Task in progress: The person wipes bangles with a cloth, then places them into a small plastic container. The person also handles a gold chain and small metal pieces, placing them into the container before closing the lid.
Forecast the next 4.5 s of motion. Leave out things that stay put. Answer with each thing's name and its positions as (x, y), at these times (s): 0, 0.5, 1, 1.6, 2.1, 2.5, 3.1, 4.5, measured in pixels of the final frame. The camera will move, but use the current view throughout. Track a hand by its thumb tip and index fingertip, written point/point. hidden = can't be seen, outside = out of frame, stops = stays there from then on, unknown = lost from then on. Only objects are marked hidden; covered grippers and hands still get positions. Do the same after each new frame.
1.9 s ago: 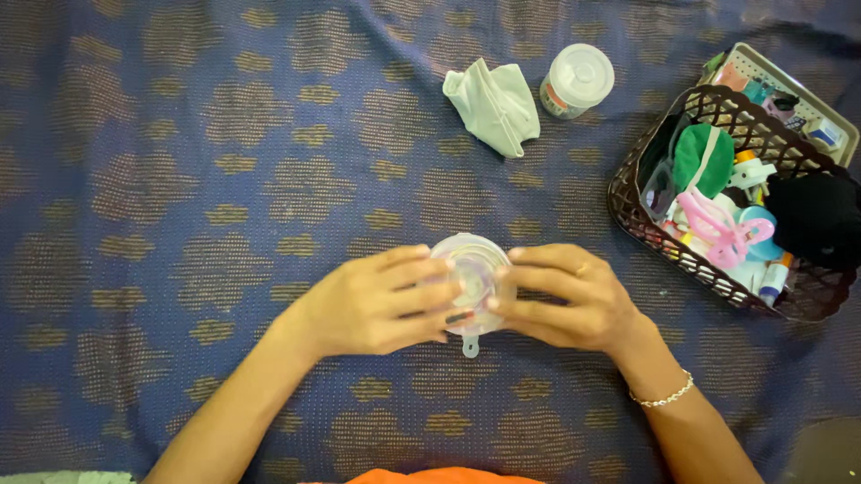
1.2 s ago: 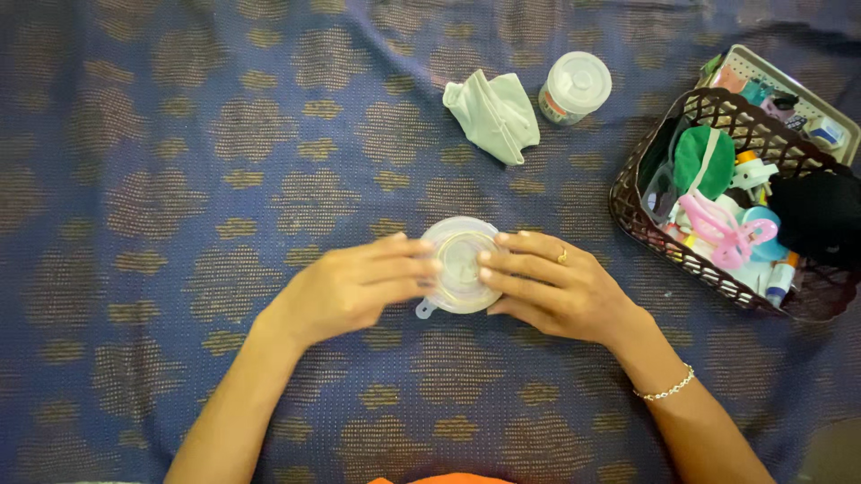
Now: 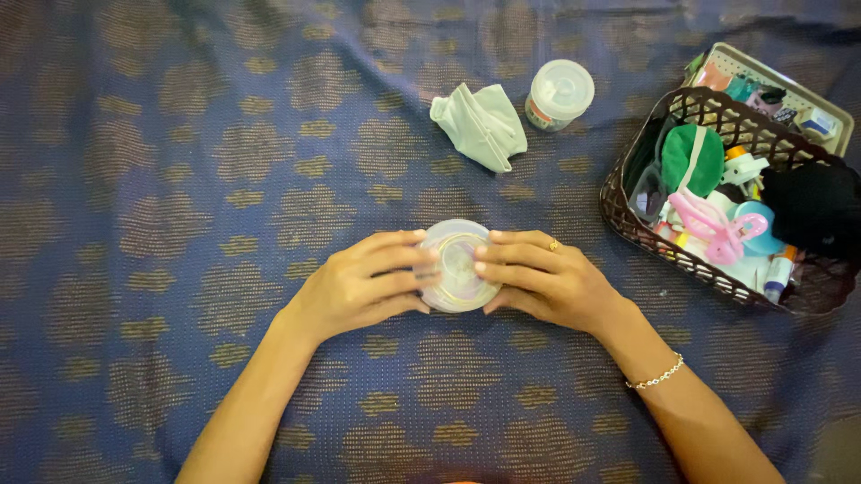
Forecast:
clear lidded container of bangles: (456, 266) (453, 278) (379, 11) (409, 24) stops
small plastic jewelry tub: (556, 101) (556, 101) (556, 101) (556, 101) (556, 101) (556, 110) (525, 87) (436, 233)
small round clear lid: (564, 87) (564, 87) (564, 87) (564, 87) (564, 87) (561, 97) (528, 71) (495, 202)
left hand: (425, 309)/(434, 273) (450, 329)/(441, 223) (405, 63)/outside (342, 66)/(298, 9) (425, 158)/(438, 147) (421, 158)/(434, 154) (445, 202)/(453, 124) (425, 274)/(462, 169)
right hand: (491, 311)/(478, 266) (502, 277)/(490, 232) (496, 290)/(487, 263) (499, 298)/(488, 274) (588, 225)/(593, 205) (564, 137)/(533, 69) (499, 125)/(536, 38) (490, 246)/(484, 157)

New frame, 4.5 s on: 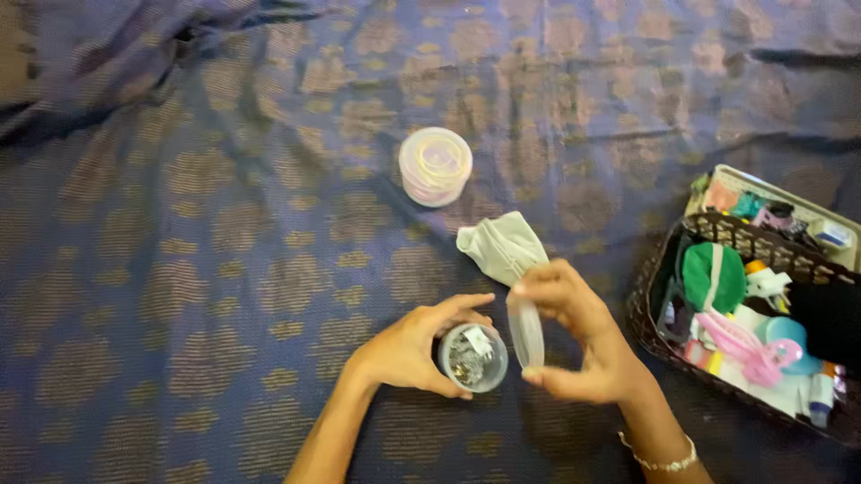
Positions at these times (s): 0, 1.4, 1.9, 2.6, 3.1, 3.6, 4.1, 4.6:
small plastic jewelry tub: (472, 358) (399, 418) (414, 423) (409, 419) (422, 435) (424, 445) stops
small round clear lid: (526, 336) (433, 346) (451, 360) (447, 346) stops
silver earrings with white tag: (478, 342) (393, 401) (423, 398) (533, 362) (505, 359) stops
left hand: (465, 401)/(492, 295) (413, 460)/(421, 375) (426, 464)/(430, 378) (410, 458)/(427, 369) (416, 464)/(436, 379) (424, 481)/(434, 397) stops
right hand: (525, 381)/(512, 300) (410, 415)/(399, 394) (437, 387)/(436, 378) (547, 352)/(544, 342) (521, 340)/(523, 327) (453, 467)/(438, 455) (452, 464)/(428, 438) (450, 465)/(429, 443)

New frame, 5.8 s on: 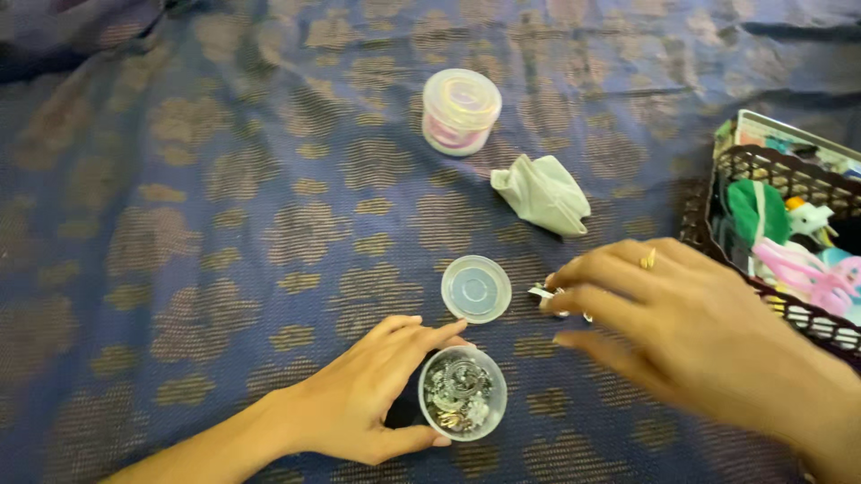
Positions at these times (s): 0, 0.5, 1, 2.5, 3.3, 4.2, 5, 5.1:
small plastic jewelry tub: (461, 393) (477, 404) (474, 399) (471, 401) (477, 403) (471, 397) (474, 417) (476, 414)
left hand: (440, 446)/(461, 320) (466, 461)/(463, 314) (461, 461)/(467, 323) (451, 464)/(471, 345) (454, 461)/(467, 350) (450, 454)/(469, 341) (450, 466)/(467, 363) (451, 462)/(464, 366)
right hand: (567, 355)/(557, 306) (513, 412)/(467, 370) (516, 410)/(498, 387) (524, 399)/(504, 366) (499, 397)/(477, 371) (591, 347)/(573, 336) (509, 441)/(487, 412) (503, 461)/(489, 435)

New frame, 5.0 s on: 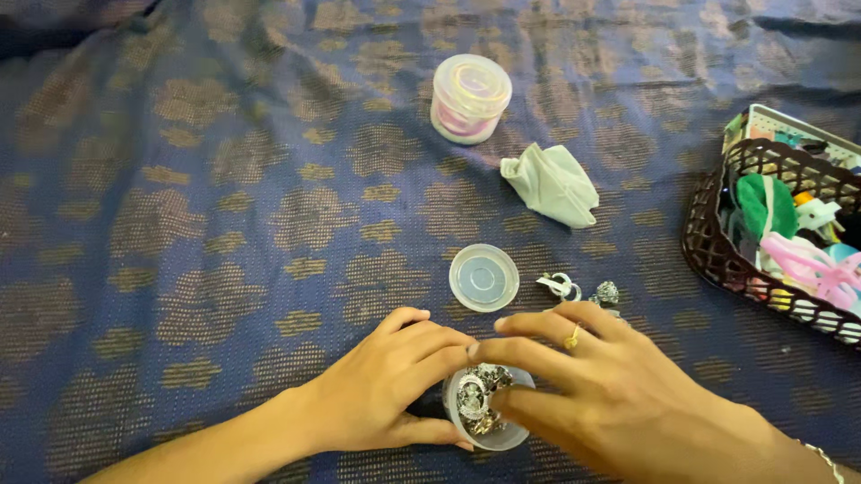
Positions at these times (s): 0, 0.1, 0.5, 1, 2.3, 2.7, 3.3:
right hand: (523, 428)/(502, 399) (518, 448)/(504, 421) (510, 441)/(498, 415) (536, 299)/(528, 281) (493, 443)/(497, 419) (491, 426)/(489, 395) (516, 411)/(507, 387)

